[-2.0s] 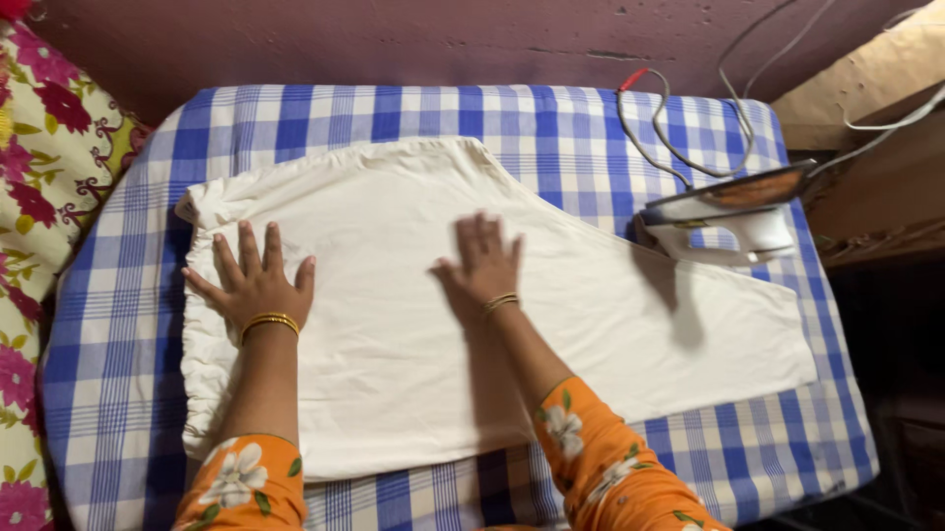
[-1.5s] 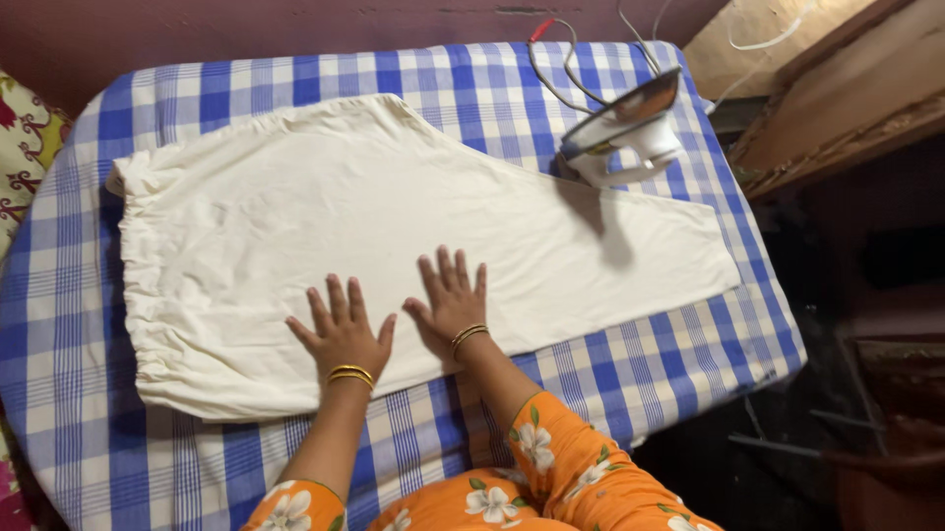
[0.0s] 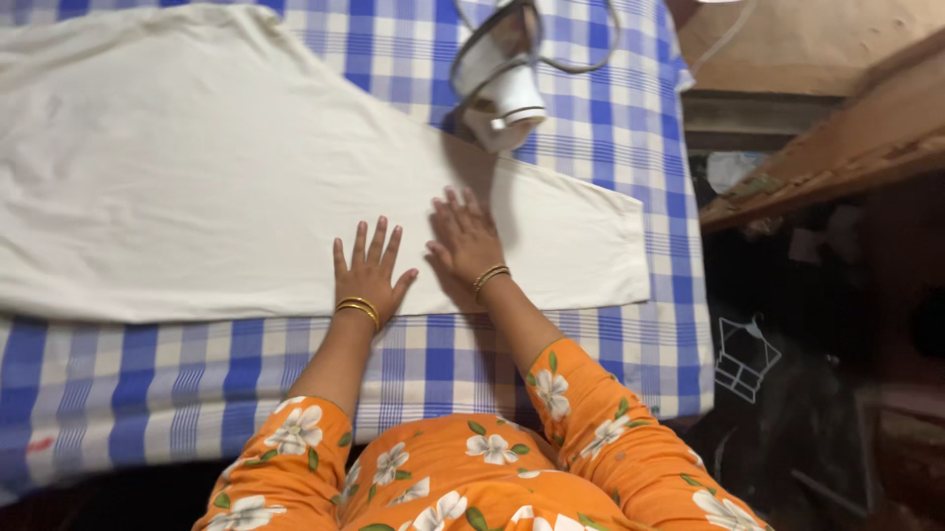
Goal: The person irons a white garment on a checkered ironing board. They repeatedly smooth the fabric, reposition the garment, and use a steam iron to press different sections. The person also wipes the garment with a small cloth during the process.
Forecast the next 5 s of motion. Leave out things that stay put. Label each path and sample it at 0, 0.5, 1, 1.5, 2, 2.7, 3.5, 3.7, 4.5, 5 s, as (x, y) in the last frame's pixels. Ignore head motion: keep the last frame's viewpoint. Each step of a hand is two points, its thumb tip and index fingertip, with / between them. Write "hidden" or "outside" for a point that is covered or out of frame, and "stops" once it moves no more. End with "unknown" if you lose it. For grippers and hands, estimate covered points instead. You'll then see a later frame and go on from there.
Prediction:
white trousers: (244, 184) (274, 177) (269, 180) (275, 176) (282, 176) (292, 180) (273, 187) stops
left hand: (413, 274)/(398, 231) (336, 313)/(329, 274) (305, 283)/(314, 275) (323, 304)/(318, 289) (274, 292)/(277, 297) (237, 308)/(241, 303) (396, 262)/(383, 221) (451, 286)/(446, 238) (540, 281)/(534, 228) (540, 284)/(535, 228)
right hand: (431, 242)/(440, 197) (356, 308)/(348, 284) (356, 267)/(359, 266) (364, 269)/(367, 270) (381, 260)/(374, 248) (362, 243)/(354, 213) (425, 245)/(450, 202) (540, 249)/(583, 226) (580, 231)/(611, 198) (583, 231)/(614, 200)

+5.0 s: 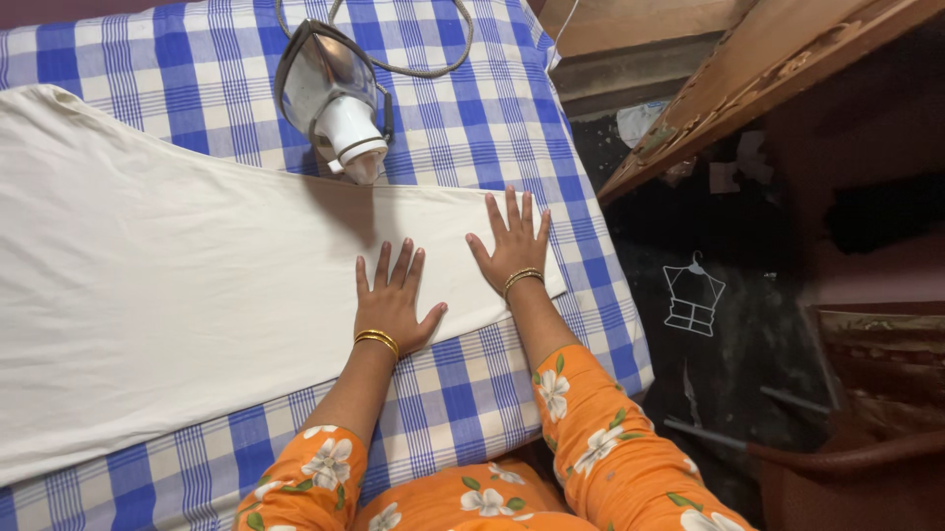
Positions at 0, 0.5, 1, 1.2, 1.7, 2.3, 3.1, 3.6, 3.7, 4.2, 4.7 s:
white and steel electric iron: (334, 103) (334, 103) (334, 103) (334, 103) (309, 67) (224, 75) (383, 105) (404, 75) (396, 96) (311, 90) (273, 35)
left hand: (439, 306)/(415, 250) (438, 301)/(417, 249) (441, 303)/(417, 249) (414, 297)/(389, 249) (357, 300)/(307, 249) (354, 303)/(310, 245) (362, 236)/(318, 188) (363, 234)/(319, 182) stops
right hand: (469, 236)/(490, 194) (471, 284)/(494, 241) (433, 255)/(467, 211) (359, 211)/(394, 163) (331, 107)/(348, 86) (187, 75)/(226, 56) (348, 103)/(383, 82) (372, 76)/(396, 56) (365, 100)/(387, 79) (276, 96)/(301, 68) (236, 43)/(268, 21)

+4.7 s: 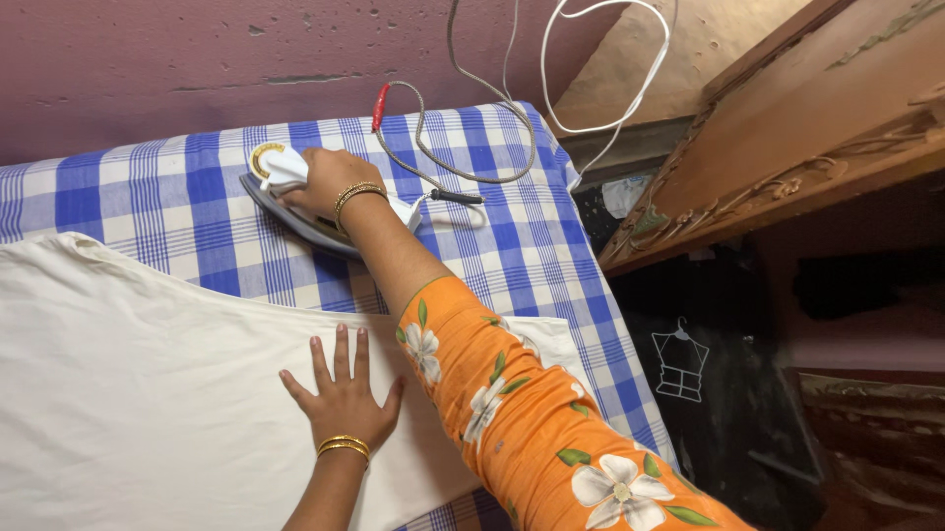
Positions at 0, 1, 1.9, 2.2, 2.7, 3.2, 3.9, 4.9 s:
white and steel electric iron: (317, 201) (453, 242) (491, 261) (482, 242) (408, 258) (453, 213) (493, 262) (385, 381)
left hand: (403, 380)/(361, 330) (399, 378)/(349, 333) (398, 376)/(362, 327) (400, 376)/(363, 327) (393, 361)/(340, 314) (396, 341)/(354, 286) (396, 341)/(356, 286) (242, 486)/(206, 456)
right hand: (278, 208)/(307, 179) (412, 240)/(441, 217) (456, 256)/(479, 236) (446, 235)/(471, 215) (368, 258)/(392, 231) (409, 202)/(444, 186) (456, 253)/(482, 234) (364, 401)/(379, 353)

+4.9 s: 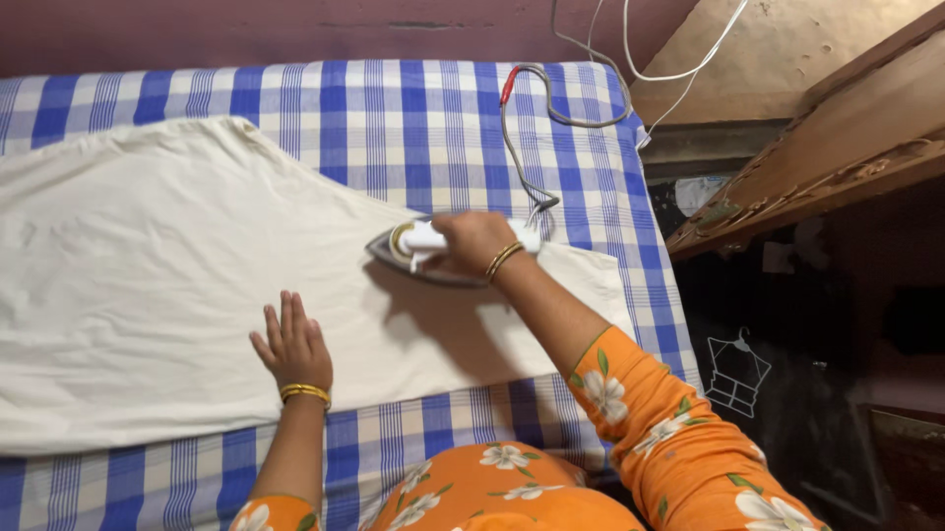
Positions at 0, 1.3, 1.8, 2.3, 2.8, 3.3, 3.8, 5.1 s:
white and steel electric iron: (446, 249) (370, 257) (409, 365) (484, 258) (481, 248) (489, 349) (534, 293) (542, 327)
left hand: (312, 325)/(289, 296) (310, 328)/(279, 298) (284, 325)/(267, 296) (411, 325)/(397, 272) (405, 324)/(393, 273) (362, 306)/(359, 265) (393, 339)/(380, 286) (430, 342)/(398, 311)
right hand: (424, 270)/(442, 237) (338, 257)/(364, 238) (389, 374)/(417, 349) (456, 249)/(497, 238) (456, 243)/(485, 226) (482, 357)/(503, 334) (514, 291)/(541, 261) (528, 341)/(544, 312)

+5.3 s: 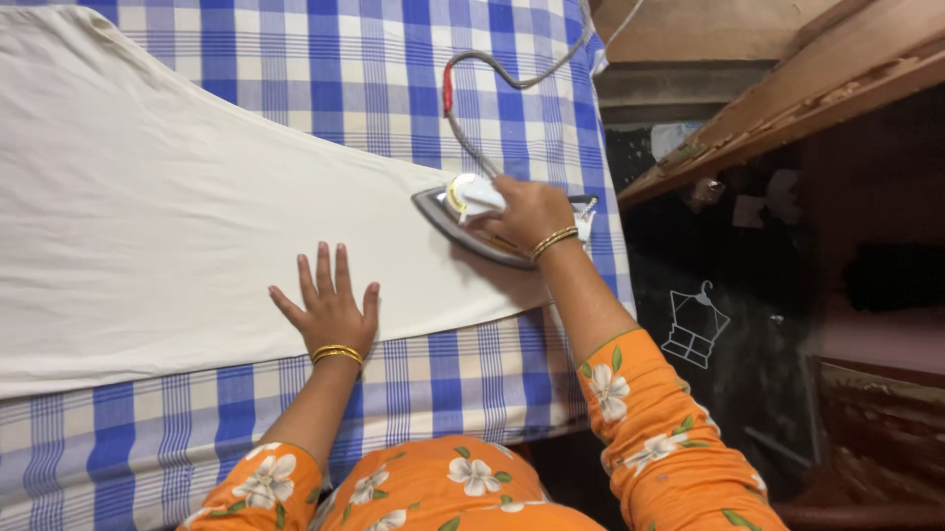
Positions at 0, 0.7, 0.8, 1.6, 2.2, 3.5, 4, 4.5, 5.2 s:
white and steel electric iron: (496, 220) (502, 269) (506, 287) (538, 188) (501, 297) (261, 144) (264, 305) (243, 342) (183, 99)
left hand: (373, 285)/(338, 246) (366, 281)/(342, 245) (364, 281)/(341, 245) (370, 288)/(342, 252) (362, 288)/(337, 249) (256, 304)/(209, 275) (112, 342)/(103, 302) (109, 339)/(105, 302) (199, 327)/(166, 281)
right hand: (465, 229)/(496, 195) (480, 280)/(499, 247) (488, 305)/(504, 274) (512, 177)/(539, 161) (495, 316)/(509, 289) (229, 139)/(252, 105) (235, 313)/(263, 277) (210, 331)/(254, 308) (145, 69)/(190, 53)

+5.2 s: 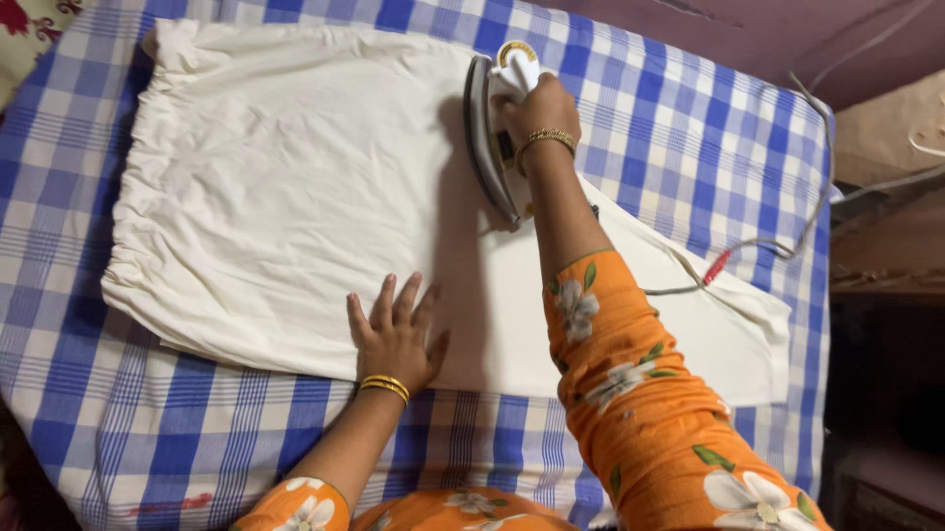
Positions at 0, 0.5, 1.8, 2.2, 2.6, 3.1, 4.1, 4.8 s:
white and steel electric iron: (506, 133) (500, 112) (421, 370) (413, 187) (427, 91) (384, 168) (289, 344) (304, 105)
white trousers: (443, 236) (443, 236) (443, 236) (443, 236) (443, 236) (443, 236) (410, 299) (405, 312)
left hand: (446, 333)/(432, 283) (440, 330)/(427, 278) (314, 317)/(314, 307) (389, 350)/(372, 289) (385, 350)/(376, 290) (364, 341)/(348, 290) (114, 304)/(143, 264) (321, 383)/(284, 317)
right hand: (495, 102)/(529, 97) (485, 80)/(519, 72) (397, 372)/(436, 338) (390, 172)/(430, 144) (403, 77)/(436, 32) (365, 157)/(398, 127) (261, 354)/(291, 300) (269, 96)/(293, 40)

